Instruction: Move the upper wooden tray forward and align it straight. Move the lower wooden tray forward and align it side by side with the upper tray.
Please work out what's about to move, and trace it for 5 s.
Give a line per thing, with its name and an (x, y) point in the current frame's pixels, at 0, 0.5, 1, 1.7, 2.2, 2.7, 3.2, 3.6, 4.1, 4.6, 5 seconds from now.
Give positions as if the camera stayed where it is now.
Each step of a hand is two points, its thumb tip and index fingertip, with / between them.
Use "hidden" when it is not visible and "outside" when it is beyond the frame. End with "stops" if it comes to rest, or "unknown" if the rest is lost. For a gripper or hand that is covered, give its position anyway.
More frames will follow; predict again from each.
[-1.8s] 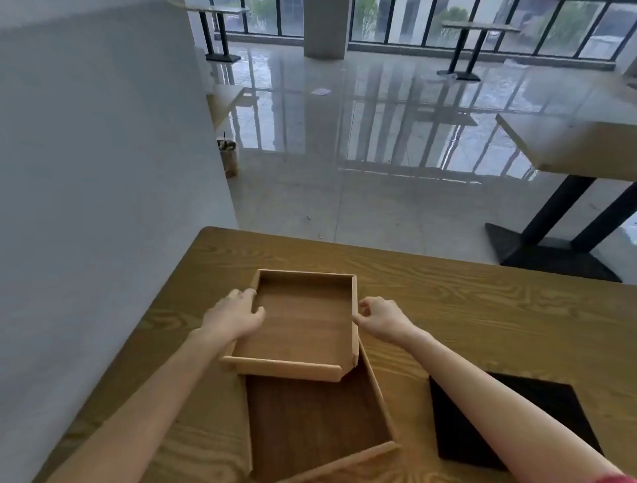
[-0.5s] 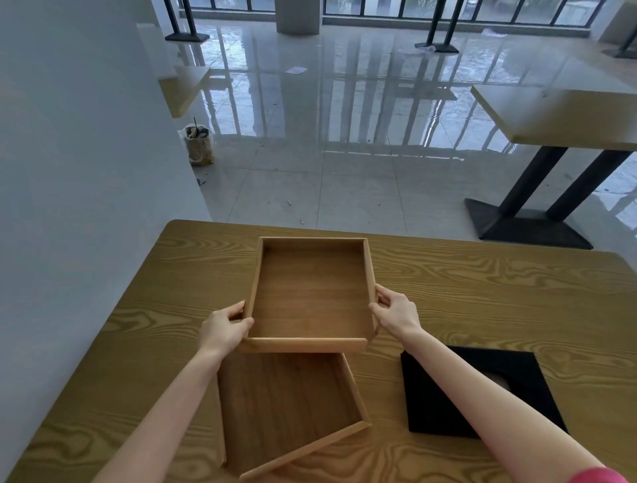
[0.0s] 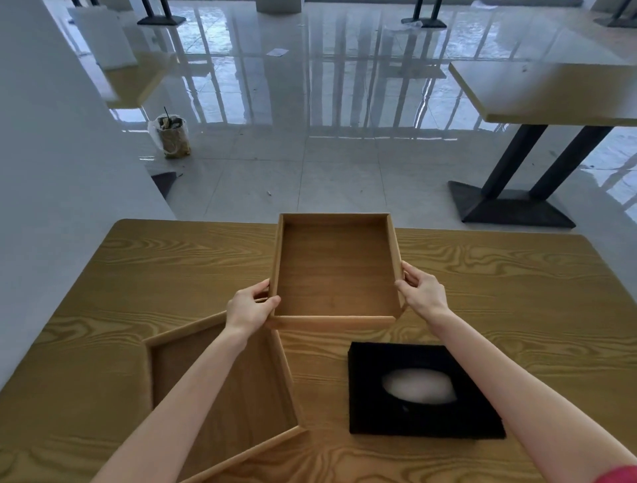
square wooden tray: (336, 269) (377, 272) (379, 271) (380, 267) (380, 262) stops
square wooden tray: (227, 393) (227, 393) (227, 393) (227, 393) (227, 393) (227, 393) (227, 393) (227, 393) (221, 389) (223, 382) (240, 321)
left hand: (279, 298)/(268, 279) (329, 291)/(317, 276) (336, 291)/(324, 272) (353, 306)/(367, 293) (354, 300)/(366, 291) (350, 301)/(349, 276) (288, 330)/(281, 293) (192, 382)/(172, 349) (151, 432)/(132, 393) (149, 420)/(135, 381) (171, 328)/(169, 300)
right hand: (396, 280)/(402, 260) (432, 283)/(434, 269) (425, 285)/(434, 267) (403, 310)/(389, 289) (403, 304)/(388, 285) (392, 303)/(388, 274) (324, 330)/(324, 295) (275, 387)/(281, 351) (281, 395)/(284, 358) (290, 383)/(290, 356) (298, 331)/(304, 310)

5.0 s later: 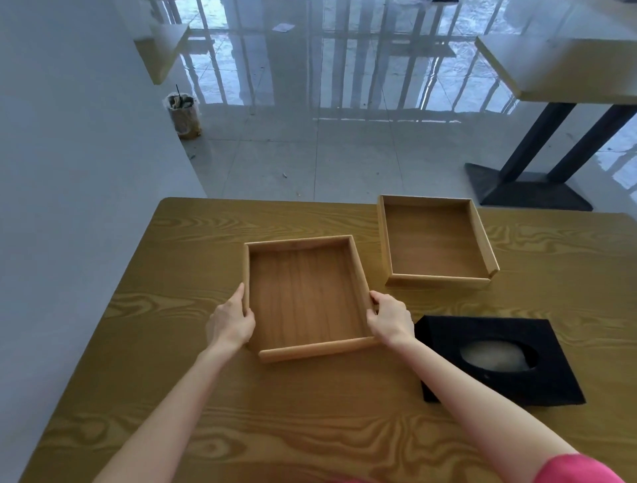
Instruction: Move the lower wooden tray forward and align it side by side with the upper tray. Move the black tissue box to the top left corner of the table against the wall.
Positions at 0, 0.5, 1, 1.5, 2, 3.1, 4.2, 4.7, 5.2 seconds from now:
square wooden tray: (307, 296) (315, 249) (317, 242) (319, 239) (319, 240) (332, 231) stops
left hand: (246, 302)/(238, 276) (263, 247)/(259, 224) (268, 240)/(264, 220) (336, 289)/(331, 251) (328, 283)/(343, 262) (341, 271)/(357, 256) (359, 272)/(360, 244) (396, 296)/(388, 264) (461, 341)/(426, 306)
right hand: (370, 305)/(371, 286) (370, 259)/(371, 251) (368, 257)/(370, 244) (382, 268)/(390, 242) (400, 278)/(390, 249) (399, 278)/(389, 250) (392, 285)/(393, 250) (429, 299)/(431, 260) (511, 342)/(524, 303)

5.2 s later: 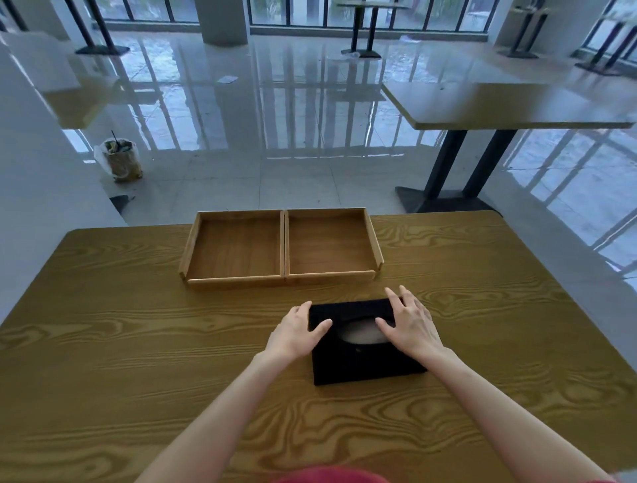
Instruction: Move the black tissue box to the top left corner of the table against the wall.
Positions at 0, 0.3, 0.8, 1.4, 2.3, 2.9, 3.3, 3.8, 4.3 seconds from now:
black tissue box: (364, 339) (369, 339) (362, 340) (272, 337) (128, 331) (88, 271) (97, 245) (97, 239) (102, 237)
left hand: (330, 319)/(308, 296) (346, 327)/(306, 296) (333, 331)/(298, 322) (235, 331)/(208, 325) (77, 319)/(57, 315) (41, 256)/(29, 255) (64, 240)/(43, 233) (80, 239)/(53, 221) (89, 255)/(72, 225)
right hand: (376, 315)/(387, 282) (393, 325)/(416, 297) (392, 325)/(415, 299) (300, 318)/(326, 287) (159, 310)/(173, 293) (119, 255)/(133, 246) (119, 232)/(141, 218) (109, 239)/(137, 213) (117, 258)/(127, 218)

